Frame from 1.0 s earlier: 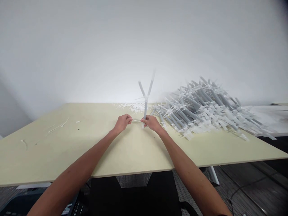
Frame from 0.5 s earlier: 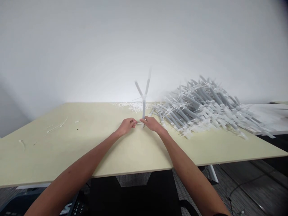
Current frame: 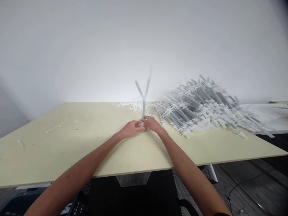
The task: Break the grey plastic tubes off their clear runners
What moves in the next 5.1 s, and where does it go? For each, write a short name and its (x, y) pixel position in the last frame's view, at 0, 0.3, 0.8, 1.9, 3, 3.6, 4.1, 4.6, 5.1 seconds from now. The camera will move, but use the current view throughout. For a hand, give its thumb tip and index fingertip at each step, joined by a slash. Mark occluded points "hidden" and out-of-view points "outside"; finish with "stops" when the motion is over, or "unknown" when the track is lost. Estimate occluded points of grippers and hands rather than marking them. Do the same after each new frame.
Y-shaped grey plastic tube assembly: (144, 98) (146, 98) (142, 98) (147, 99) (145, 98) (147, 99) (150, 101) (147, 99) (147, 100)
left hand: (144, 129)/(142, 125) (142, 128)/(141, 124) (138, 124)/(139, 126) (136, 124)/(137, 125) (138, 124)/(135, 125) stops
right hand: (140, 120)/(142, 123) (140, 119)/(141, 122) (138, 118)/(139, 122) (139, 125)/(140, 122) (138, 125)/(139, 122) (138, 124)/(139, 121) (139, 122)/(140, 122) (137, 124)/(139, 122) (139, 124)/(140, 122)

